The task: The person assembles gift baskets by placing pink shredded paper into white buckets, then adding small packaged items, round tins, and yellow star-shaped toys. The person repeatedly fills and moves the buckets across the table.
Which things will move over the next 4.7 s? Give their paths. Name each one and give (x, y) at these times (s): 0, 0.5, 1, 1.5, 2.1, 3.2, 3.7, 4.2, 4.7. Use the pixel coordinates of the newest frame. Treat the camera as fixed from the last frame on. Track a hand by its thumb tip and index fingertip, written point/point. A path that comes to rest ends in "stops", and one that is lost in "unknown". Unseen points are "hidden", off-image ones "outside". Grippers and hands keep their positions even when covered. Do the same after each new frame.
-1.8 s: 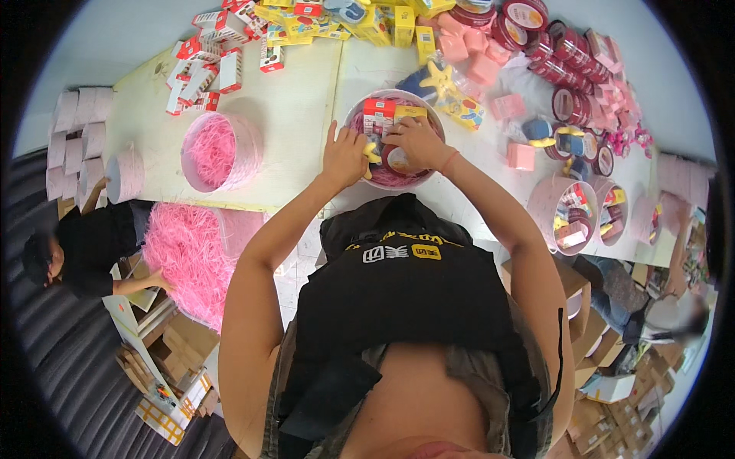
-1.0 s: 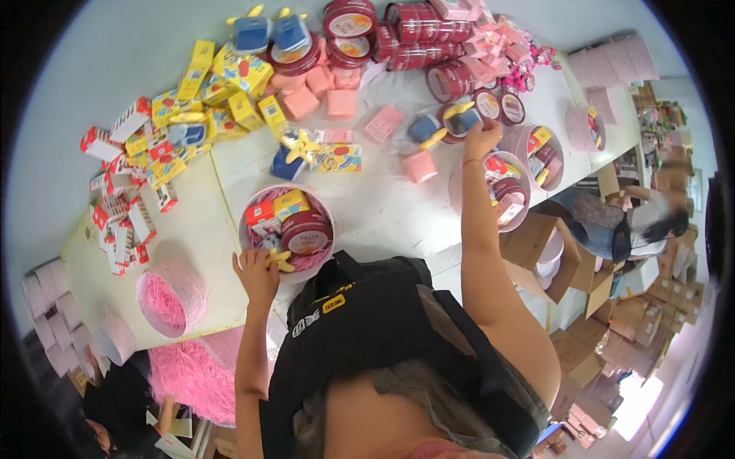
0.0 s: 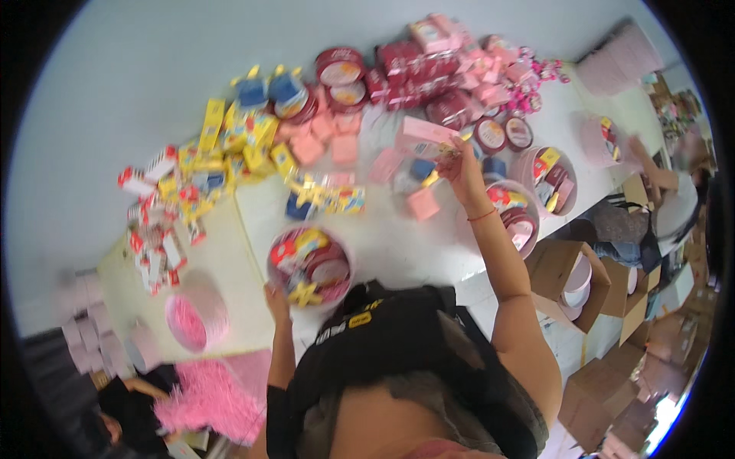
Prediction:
pale pink gift bucket: (310, 267) (310, 267) (310, 267) (310, 267) (427, 264) (520, 214) stops
pale pink gift bucket: (512, 218) (512, 218) (512, 218) (499, 217) (540, 196) (565, 183) stops
bucket with pink shredded paper: (195, 319) (195, 319) (195, 319) (195, 319) (195, 319) (195, 319) (244, 293) (336, 253) (302, 268)
pink carton: (427, 139) (336, 245) (364, 262) (357, 266) (439, 282) (533, 232) stops
round dark red tin: (327, 267) (327, 267) (327, 267) (327, 267) (452, 264) (529, 220) hidden hidden hidden
yellow star toy on blue base: (303, 293) (303, 293) (303, 293) (303, 293) (424, 295) (513, 230) hidden hidden hidden
left hand: (276, 282)/(275, 282) (329, 265)/(305, 241) (357, 273)/(359, 256) (302, 275)/(285, 260) (393, 287)/(385, 264) (244, 287)/(234, 286) (287, 287)/(279, 278) (219, 220)/(194, 215) (255, 288)/(224, 281)
right hand: (457, 137)/(443, 139) (361, 236)/(346, 243) (426, 254)/(414, 255) (501, 236)/(493, 224) (531, 213)/(527, 204) (501, 248)/(508, 237) (350, 282)/(353, 267) (367, 261)/(374, 239) (273, 273)/(269, 251)

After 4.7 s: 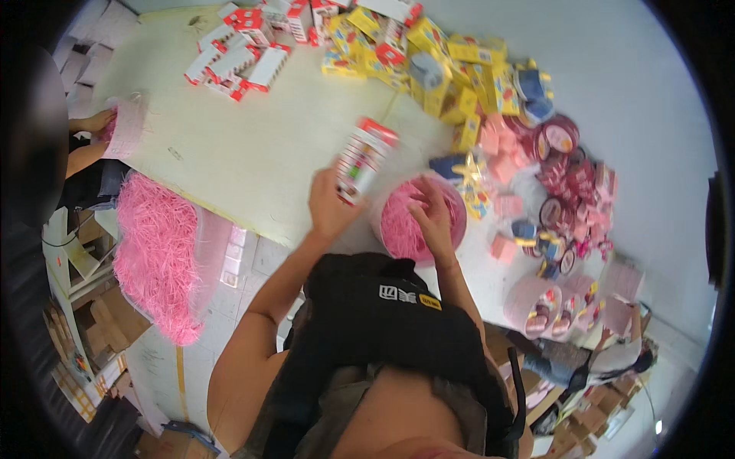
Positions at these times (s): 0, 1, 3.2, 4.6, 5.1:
red and white carton: (364, 160) (411, 200) (412, 199) (425, 199) (425, 199)
yellow carton: hidden (337, 58) (436, 212) (444, 216) (444, 216)
round dark red tin: hidden (558, 211) (558, 211) (549, 177) (451, 247)
left hand: (363, 194)/(339, 159) (351, 64)/(332, 64) (406, 202)/(417, 181) (394, 231)/(411, 222) (391, 242)/(392, 231)
right hand: (411, 204)/(420, 183) (416, 217)/(430, 193) (435, 216)/(442, 197) (546, 181)/(553, 188) (440, 270)/(454, 257)

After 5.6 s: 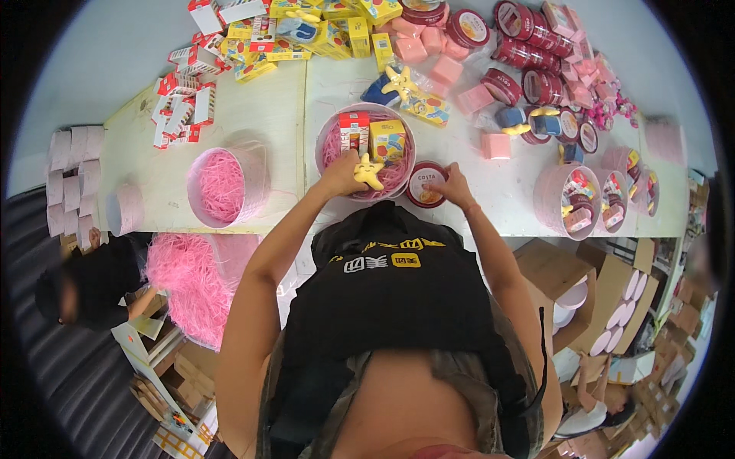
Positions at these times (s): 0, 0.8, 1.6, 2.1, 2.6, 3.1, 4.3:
yellow star toy on blue base: (367, 172) (346, 168) (350, 182) (350, 184) (359, 178) (356, 184) (356, 184)
round dark red tin: (427, 185) (378, 169) (383, 177) (390, 176) (387, 172) (393, 172) (392, 155)
left hand: (364, 189)/(356, 164) (341, 178)/(344, 148) (353, 197)/(357, 177) (355, 186)/(360, 176) (361, 188)/(362, 169) (381, 173)/(376, 140) (373, 157)/(371, 133)
right hand: (425, 186)/(444, 172) (407, 165)/(405, 152) (384, 194)/(373, 163) (395, 177)/(380, 147) (398, 177)/(394, 153) (405, 152)/(409, 145) (399, 177)/(393, 160)

